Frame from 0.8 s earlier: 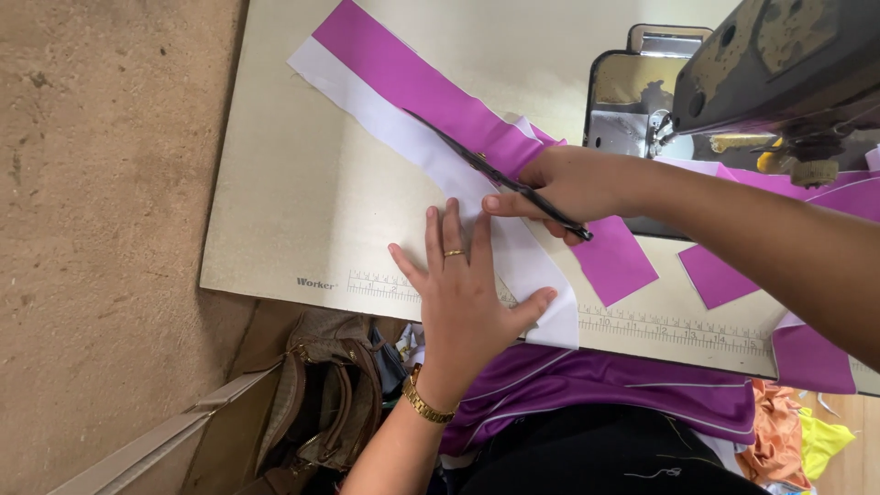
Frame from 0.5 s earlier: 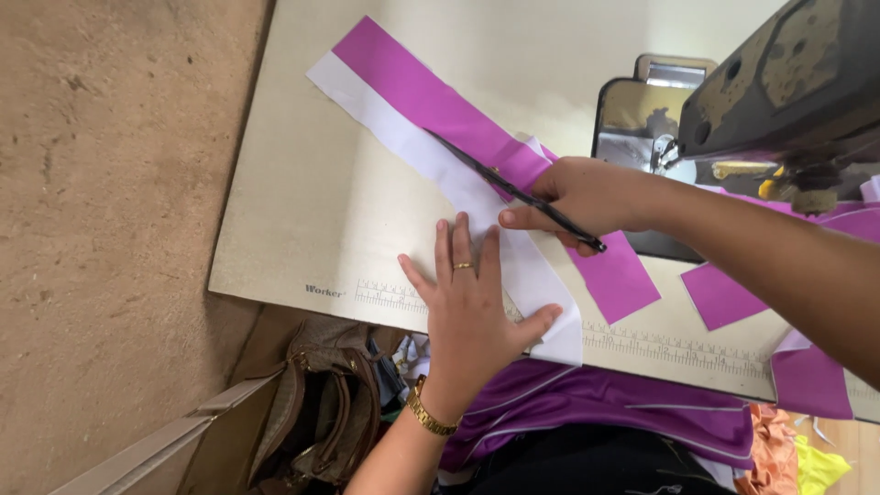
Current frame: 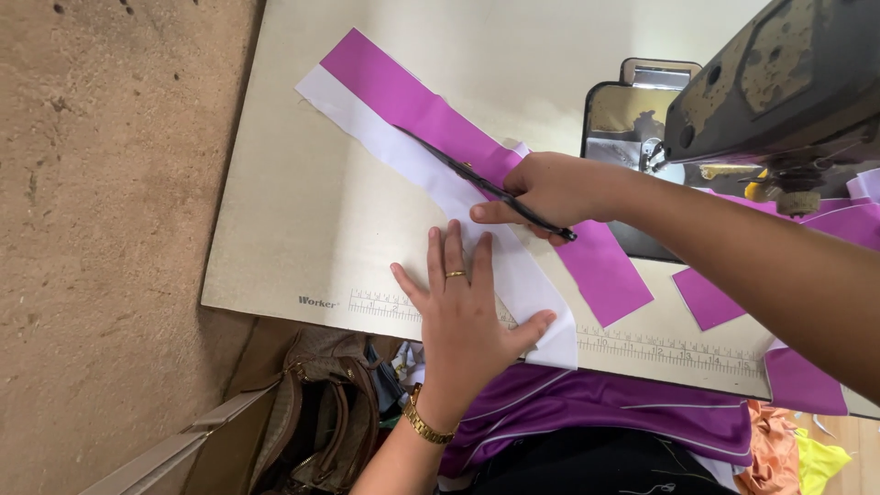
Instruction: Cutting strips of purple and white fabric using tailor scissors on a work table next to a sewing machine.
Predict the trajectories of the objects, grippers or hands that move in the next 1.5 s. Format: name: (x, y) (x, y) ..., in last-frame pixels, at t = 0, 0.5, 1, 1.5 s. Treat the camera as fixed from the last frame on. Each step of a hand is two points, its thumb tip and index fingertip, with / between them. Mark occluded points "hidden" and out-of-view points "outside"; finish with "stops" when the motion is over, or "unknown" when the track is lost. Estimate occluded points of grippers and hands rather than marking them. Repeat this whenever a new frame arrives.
black tailor scissors: (484, 184) (466, 171) (447, 163) (438, 152)
right hand: (467, 217)/(529, 229) (445, 200)/(503, 208) (425, 191)/(489, 207) (414, 177)/(478, 191)

